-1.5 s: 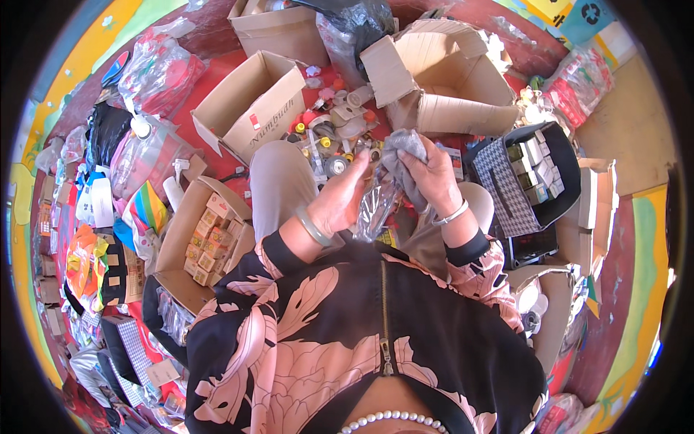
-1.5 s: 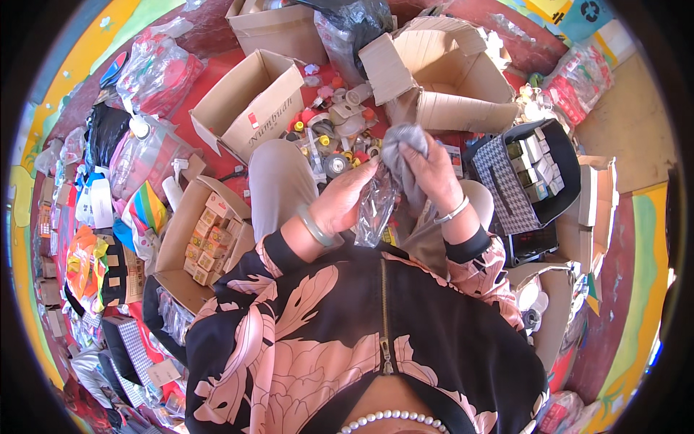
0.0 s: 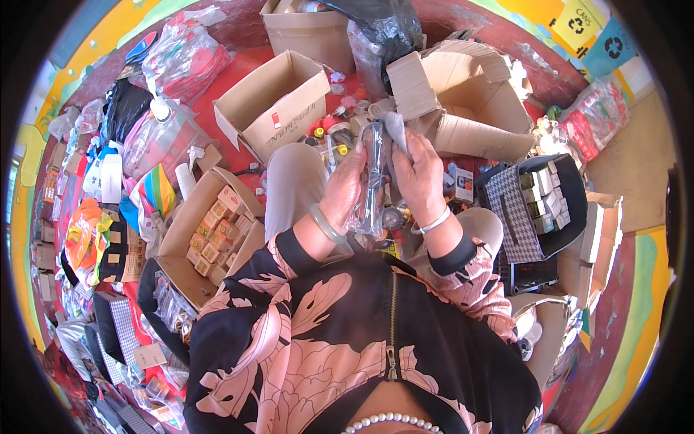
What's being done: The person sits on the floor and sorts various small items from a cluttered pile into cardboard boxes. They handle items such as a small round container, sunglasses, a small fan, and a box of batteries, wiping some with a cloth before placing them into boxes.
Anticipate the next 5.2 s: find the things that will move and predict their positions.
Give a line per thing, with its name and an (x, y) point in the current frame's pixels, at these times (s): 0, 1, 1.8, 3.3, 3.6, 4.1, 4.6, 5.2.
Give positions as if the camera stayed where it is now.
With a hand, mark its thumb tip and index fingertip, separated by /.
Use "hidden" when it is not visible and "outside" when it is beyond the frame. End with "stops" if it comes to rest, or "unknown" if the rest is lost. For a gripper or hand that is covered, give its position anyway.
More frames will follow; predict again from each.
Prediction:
gray cleaning cloth: (395, 132) (404, 140) (408, 133) (442, 212) (473, 165) (450, 211) (424, 182) (442, 167)
sunglasses in clear plastic sleeve: (372, 179) (381, 185) (384, 177) (364, 173) (377, 183) (398, 182) (409, 192) (415, 192)
left hand: (358, 150)/(380, 153) (368, 148)/(391, 146) (371, 138)/(389, 137) (356, 141)/(380, 140) (374, 158)/(391, 151) (393, 197)/(402, 161) (414, 210)/(418, 174) (420, 212)/(420, 187)
right hand: (401, 151)/(400, 129) (411, 159)/(412, 133) (426, 136)/(416, 109) (449, 201)/(439, 182) (496, 166)/(488, 144) (469, 177)/(456, 148) (442, 168)/(442, 149) (483, 152)/(473, 136)

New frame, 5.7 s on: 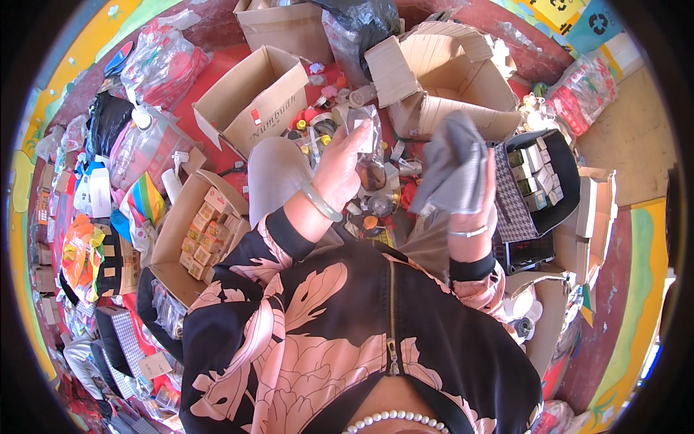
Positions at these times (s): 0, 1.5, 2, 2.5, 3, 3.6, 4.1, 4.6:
gray cleaning cloth: (453, 165) (266, 188) (297, 181) (324, 158) (346, 153) (380, 154) (478, 147) (478, 158)
sunglasses in clear plastic sleeve: (368, 154) (179, 200) (180, 352) (199, 341) (193, 333) hidden hidden hidden
left hand: (363, 122)/(371, 123) (170, 205)/(186, 186) (174, 348)/(178, 348) (192, 351)/(200, 352) (205, 332)/(197, 331) (209, 336)/(203, 337) (153, 293)/(155, 298) (304, 105)/(303, 103)
right hand: (487, 150)/(458, 128) (260, 159)/(271, 171) (277, 135)/(278, 141) (305, 109)/(306, 114) (333, 103)/(330, 104) (365, 104)/(359, 108) (526, 138)/(510, 121) (501, 134)/(495, 122)

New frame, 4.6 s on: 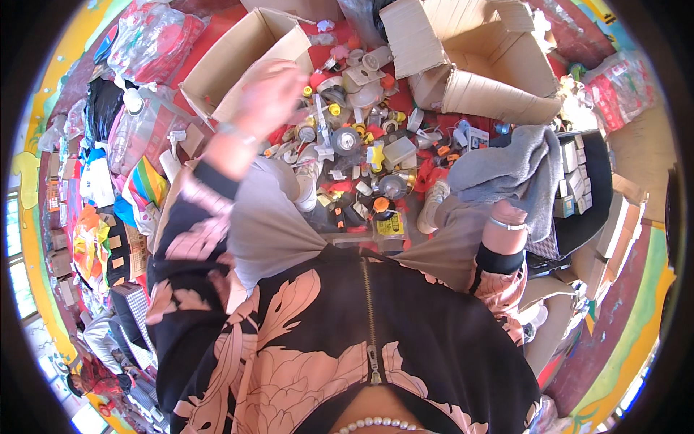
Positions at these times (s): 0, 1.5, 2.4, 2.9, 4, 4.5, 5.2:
gray cleaning cloth: (512, 174) (507, 167) (489, 171) (478, 165) (464, 165) (471, 174) (473, 175)
empty clear plastic sleeve: hidden (399, 105) (396, 153) stops
slim white plastic tube: (321, 125) (321, 125) (321, 125) (321, 125) (353, 126) hidden hidden
left hand: (293, 88)/(292, 86) (394, 137)/(406, 123) (378, 174)/(377, 163) (373, 155)/(373, 153) (360, 145)/(357, 143) (354, 109)/(346, 110) (347, 119)/(338, 108)
right hand: (546, 152)/(541, 131) (541, 148)/(532, 126) (520, 144)/(509, 138) (495, 138)/(494, 123) (482, 178)/(491, 161) (488, 185)/(496, 167) (483, 165)/(489, 149)

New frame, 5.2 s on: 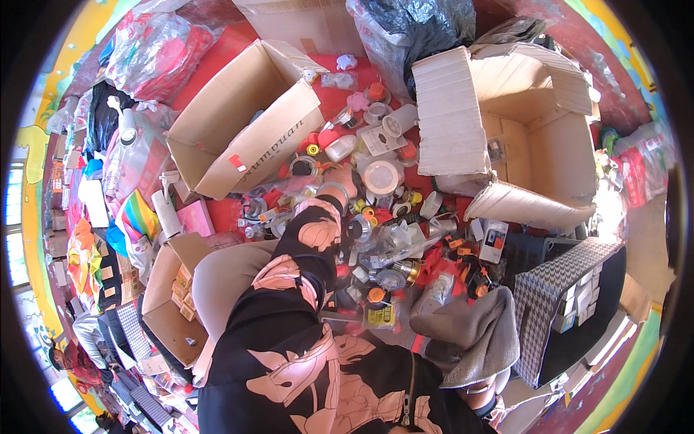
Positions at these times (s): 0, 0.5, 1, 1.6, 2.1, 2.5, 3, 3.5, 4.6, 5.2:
gray cleaning cloth: (472, 334) (484, 328) (495, 393) (454, 368) (467, 394) (397, 416) (406, 418) (441, 423) (473, 394) (462, 412)
round gray downlight with wire: (381, 177) (387, 211) (390, 373) (420, 393) (407, 368) (385, 379) (380, 413) outside (428, 398) (436, 433)
left hand: (354, 191)/(347, 173) (375, 206)/(390, 198) (358, 356)/(419, 354) (423, 394)/(427, 377) (393, 368)/(422, 349) (392, 364)/(418, 367) (385, 421)/(425, 391) outside/(453, 419) (387, 405)/(424, 383) outside/(437, 425)
right hand: (486, 325)/(501, 306) (500, 322)/(507, 300) (526, 384)/(523, 375) (479, 363)/(466, 345) (471, 386)/(475, 369) (386, 424)/(402, 408) (391, 425)/(405, 415) (469, 422)/(472, 408) (470, 392)/(464, 384) (467, 421)/(479, 400)

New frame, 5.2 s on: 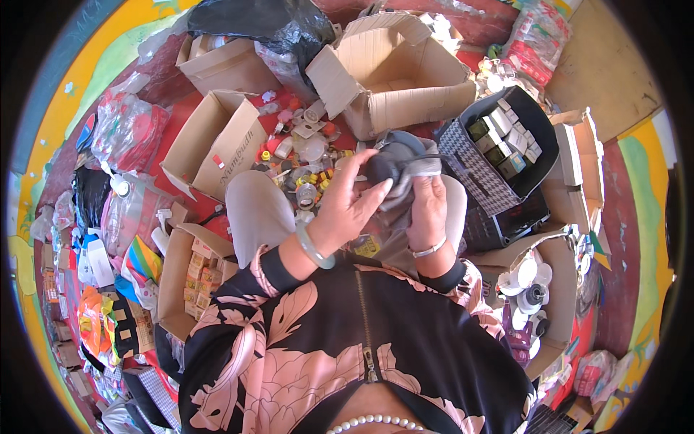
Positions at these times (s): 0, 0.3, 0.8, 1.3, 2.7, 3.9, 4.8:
gray cleaning cloth: (410, 168) (422, 210) (411, 185) (404, 206) (416, 183) (381, 193) (394, 189)
round gray downlight with wire: (389, 169) (403, 180) (385, 210) (367, 205) (381, 209) stops
left hand: (385, 184)/(377, 156) (385, 196)/(385, 174) (368, 186)/(365, 188) (337, 177)/(348, 191) (360, 185)/(366, 184) (380, 243)/(380, 191) (384, 232)/(383, 179)
right hand: (419, 169)/(411, 151) (442, 174)/(416, 158) (414, 189)/(399, 167) (405, 203)/(385, 176) (417, 185)/(400, 167) (387, 197)/(389, 187) (406, 188)/(400, 180)

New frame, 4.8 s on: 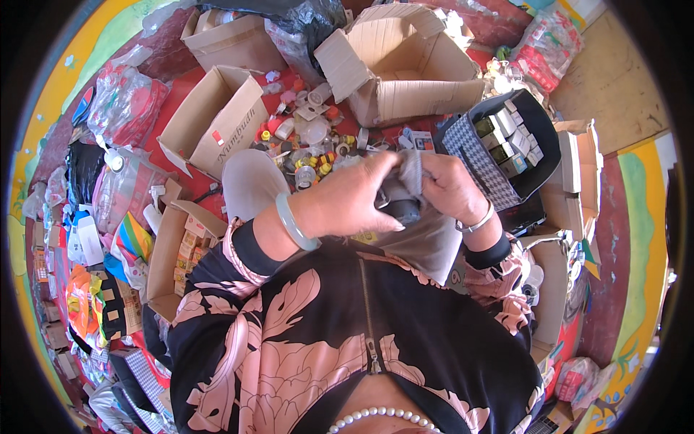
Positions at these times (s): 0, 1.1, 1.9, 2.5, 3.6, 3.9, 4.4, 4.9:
gray cleaning cloth: (406, 176) (422, 190) (401, 193) (440, 156) (388, 156) (425, 163) (418, 183) (388, 171)
round gray downlight with wire: (395, 199) (384, 174) (374, 189) (375, 172) (361, 181) (387, 167) (389, 182) (364, 173)
left hand: (394, 219)/(398, 165) (383, 207)/(360, 147) (376, 221)/(372, 163) (382, 205)/(369, 154) (365, 166)/(375, 148) (385, 189)/(375, 145) (387, 225)/(375, 142) (354, 133)/(394, 147)
right hand: (418, 176)/(412, 167) (434, 174)/(415, 156) (401, 182)/(391, 172) (457, 149)/(441, 133) (385, 164)/(396, 136) (427, 149)/(414, 131) (408, 149)/(396, 147) (388, 180)/(385, 152)

